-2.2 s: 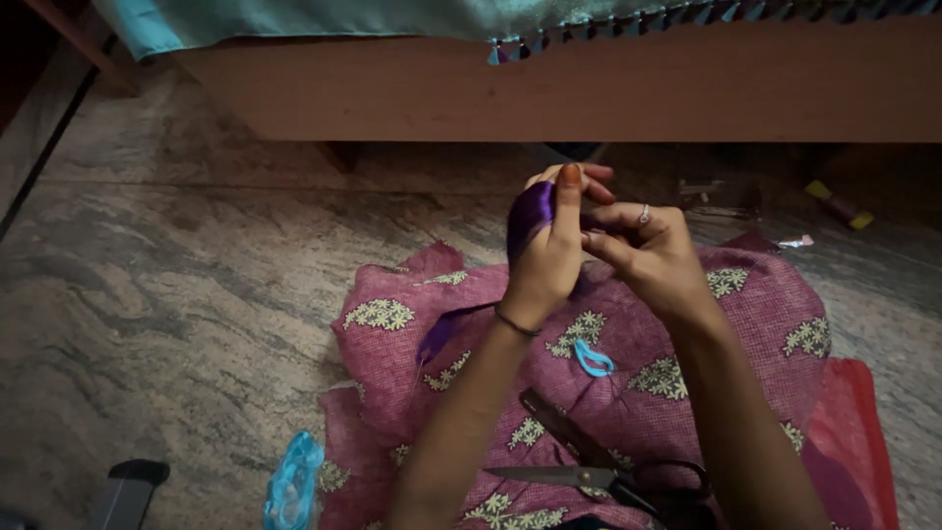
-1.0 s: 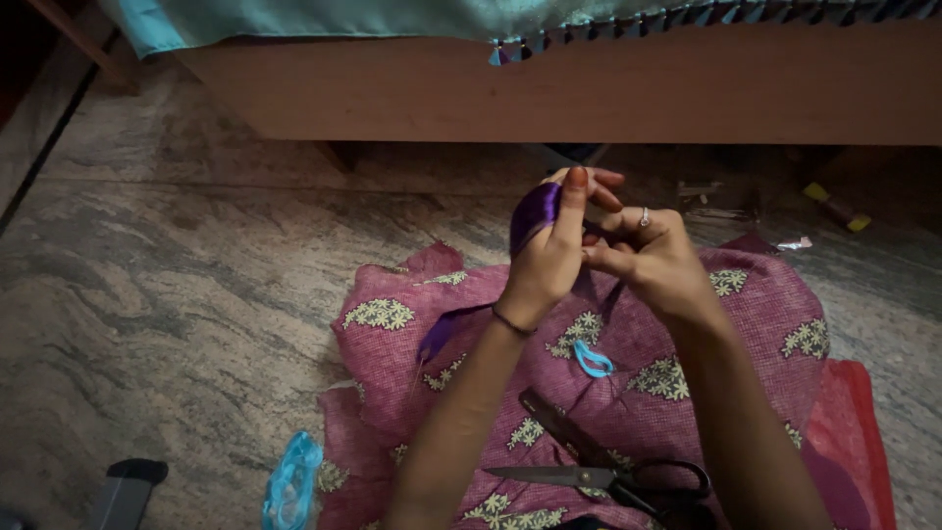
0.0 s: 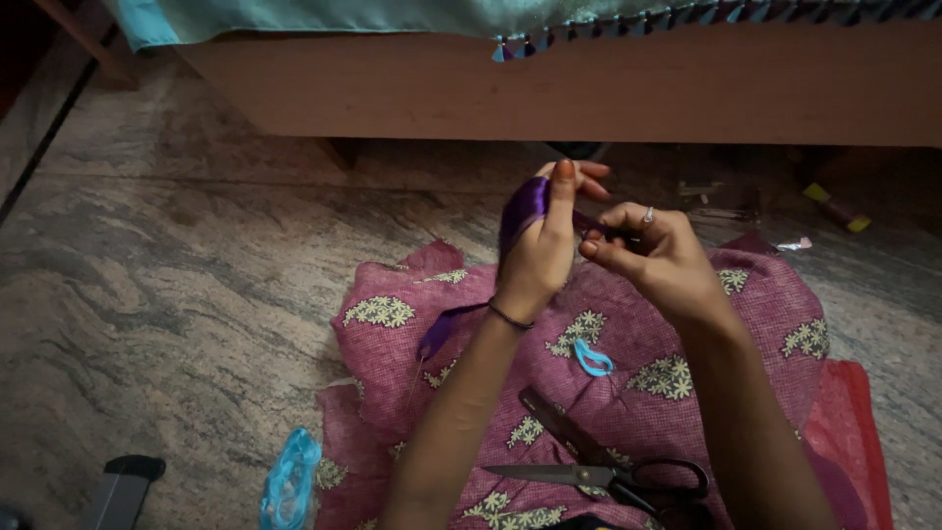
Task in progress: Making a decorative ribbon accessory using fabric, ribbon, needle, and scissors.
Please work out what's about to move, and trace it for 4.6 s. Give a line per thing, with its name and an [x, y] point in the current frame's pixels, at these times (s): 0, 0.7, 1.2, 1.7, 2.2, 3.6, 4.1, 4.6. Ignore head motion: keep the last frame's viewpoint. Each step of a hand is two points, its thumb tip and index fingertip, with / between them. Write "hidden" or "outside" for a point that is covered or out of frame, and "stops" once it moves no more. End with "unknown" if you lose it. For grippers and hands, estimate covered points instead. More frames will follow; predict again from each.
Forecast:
purple silk thread bundle: [524, 209] [516, 208] [509, 209] [489, 220] [487, 210] [496, 195] [443, 213] [524, 236]
left hand: [561, 161]/[600, 176] [547, 163]/[590, 185] [535, 163]/[579, 172] [514, 166]/[549, 179] [511, 154]/[548, 166] [528, 143]/[569, 149] [445, 143]/[487, 151] [558, 181]/[580, 189]
right hand: [588, 248]/[591, 240] [605, 228]/[600, 219] [588, 253]/[578, 248] [587, 259]/[574, 259] [590, 253]/[581, 245] [600, 244]/[583, 241] [625, 283]/[619, 286] [611, 255]/[603, 236]

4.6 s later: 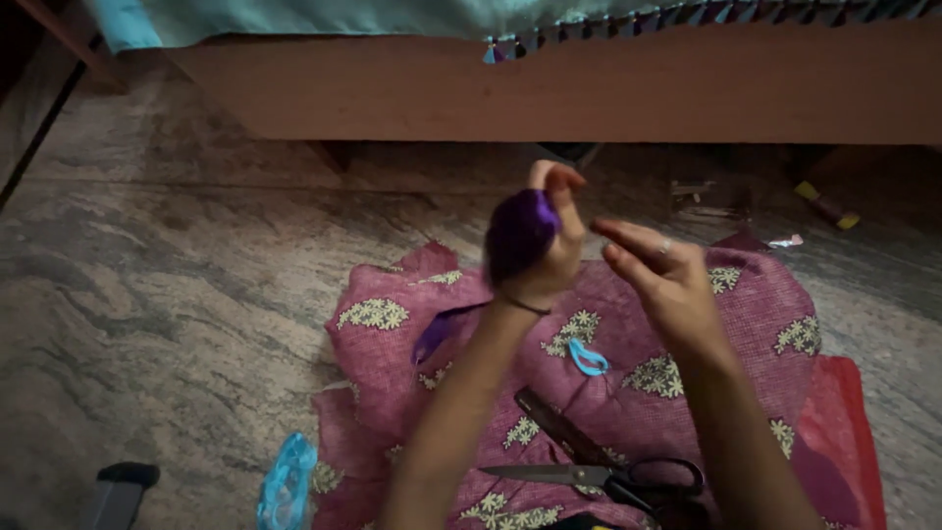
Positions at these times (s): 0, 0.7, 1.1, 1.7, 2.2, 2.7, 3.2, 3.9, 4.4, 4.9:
purple silk thread bundle: [520, 233] [470, 226] [491, 248] [532, 273] [557, 283] [560, 321] [546, 282] [521, 213] [508, 191] [501, 176]
thin purple thread strand: hidden hidden hidden [637, 283] outside outside outside outside [907, 507] [907, 507]
left hand: [553, 176]/[575, 185] [480, 169]/[513, 187] [502, 191]/[532, 209] [556, 242]/[576, 262] [479, 253]/[512, 256] [525, 279]/[500, 280] unknown
right hand: [607, 250]/[599, 233] [578, 270]/[564, 275] [602, 289]/[587, 297] [677, 302]/[658, 305] outside unknown

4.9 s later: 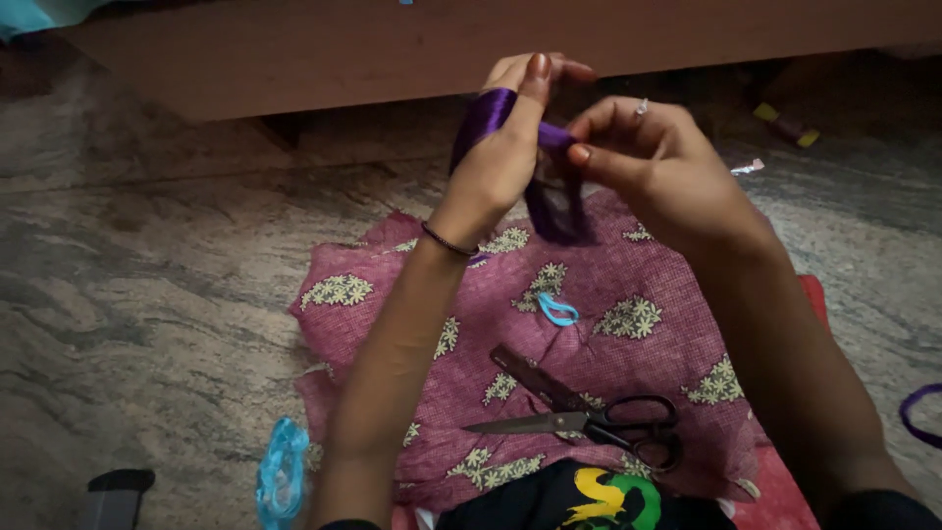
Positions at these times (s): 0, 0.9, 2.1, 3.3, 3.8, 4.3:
purple silk thread bundle: [484, 124] [458, 134] [428, 149] [480, 180] [456, 176] [455, 175]
left hand: [536, 56]/[579, 75] [506, 58]/[548, 71] [460, 72]/[481, 81] [509, 91]/[522, 90] [464, 83]/[488, 96] [462, 89]/[490, 100]
right hand: [573, 158]/[568, 142] [563, 205]/[551, 211] [549, 190]/[535, 194] [548, 198]/[528, 187] [549, 205]/[532, 222] [552, 215]/[533, 232]

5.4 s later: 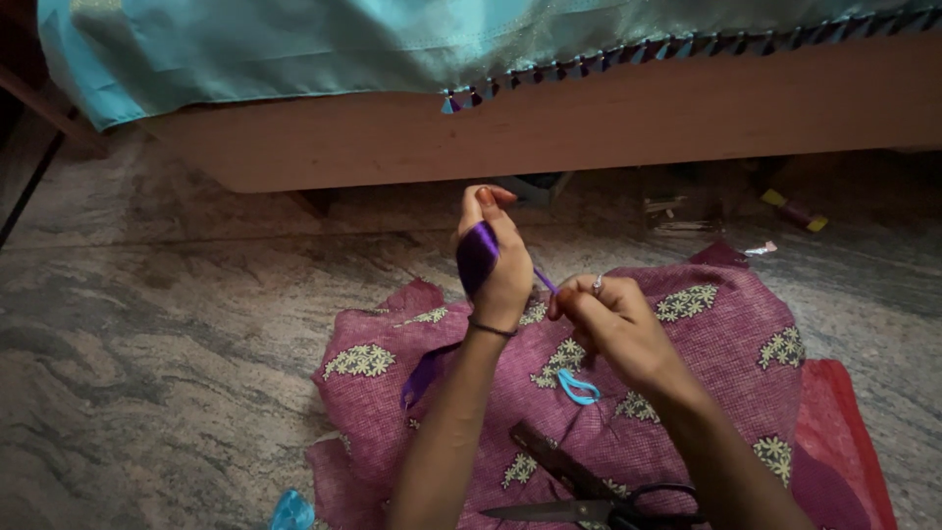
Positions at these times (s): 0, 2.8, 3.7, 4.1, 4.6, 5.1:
purple silk thread bundle: [477, 255] [441, 348] [484, 299] [472, 278] [464, 279] [461, 279]
left hand: [485, 191]/[509, 199] [489, 290]/[534, 311] [557, 256]/[584, 245] [506, 210]/[541, 213] [494, 215]/[522, 217] [485, 216]/[518, 218]
right hand: [568, 293]/[555, 318] [838, 367]/[867, 392] [545, 315]/[542, 302] [540, 303]/[540, 295] [536, 295]/[526, 296] [541, 301]/[526, 295]

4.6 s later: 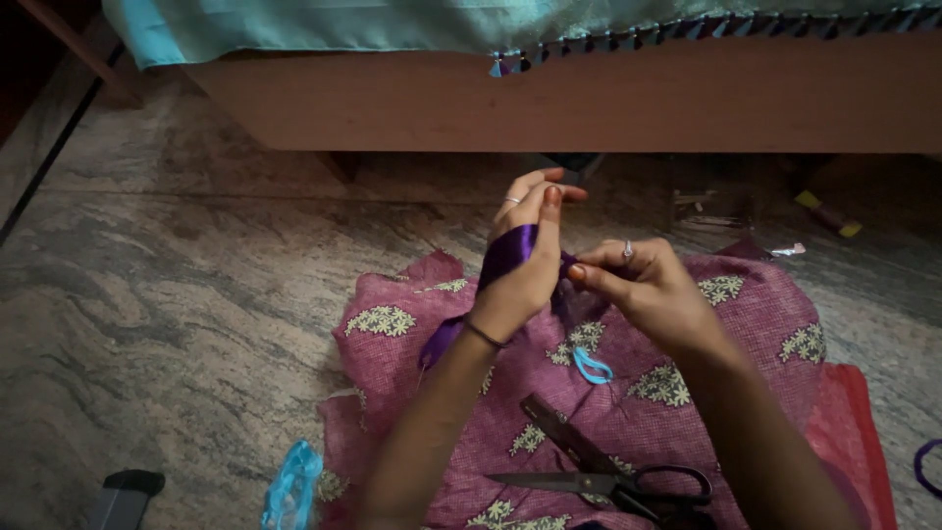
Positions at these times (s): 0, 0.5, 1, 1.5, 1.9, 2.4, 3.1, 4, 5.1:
purple silk thread bundle: [509, 252] [506, 252] [508, 262] [510, 264] [512, 266] [513, 264] [510, 262] [501, 265] [484, 270]
left hand: [552, 189]/[575, 196] [540, 190]/[569, 197] [538, 196]/[567, 202] [545, 199]/[574, 212] [547, 201]/[569, 215] [547, 202]/[573, 215] [540, 200]/[569, 208] [534, 202]/[559, 210] [528, 203]/[548, 179]
right hand: [580, 275]/[569, 276] [584, 281]/[569, 275] [581, 285]/[570, 272] [583, 287]/[567, 281] [576, 285]/[564, 278] [565, 294]/[557, 270] [571, 289]/[559, 274] [578, 293]/[564, 292] [588, 295]/[576, 276]

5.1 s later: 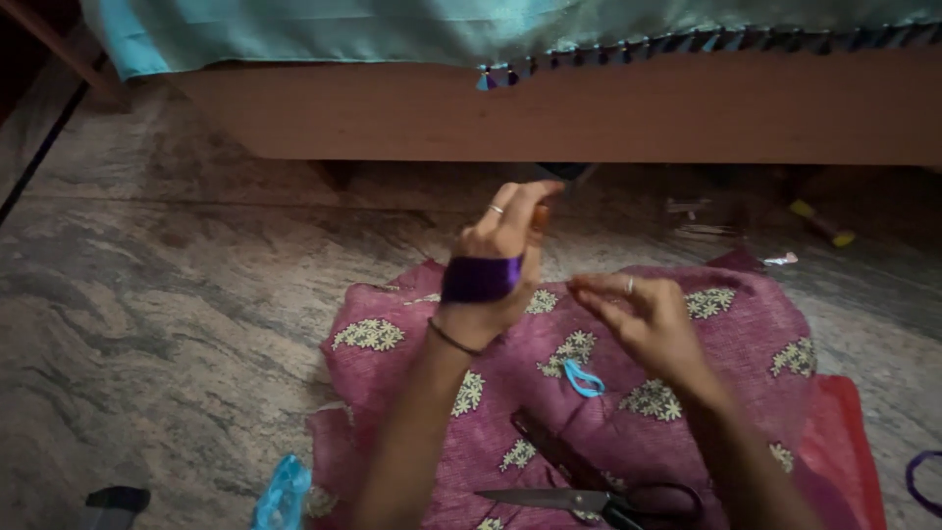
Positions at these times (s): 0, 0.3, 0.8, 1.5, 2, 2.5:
purple silk thread bundle: [481, 278] [476, 272] [451, 269] [479, 281] [469, 261] [469, 264]
left hand: [526, 210]/[546, 186] [522, 204]/[531, 188] [468, 197]/[490, 203] [505, 212]/[513, 207] [486, 193]/[506, 203] [486, 191]/[510, 207]
right hand: [588, 302]/[576, 282] [541, 298]/[528, 301] [596, 301]/[586, 302] [533, 287]/[515, 286] [533, 284]/[520, 297] [547, 288]/[531, 306]

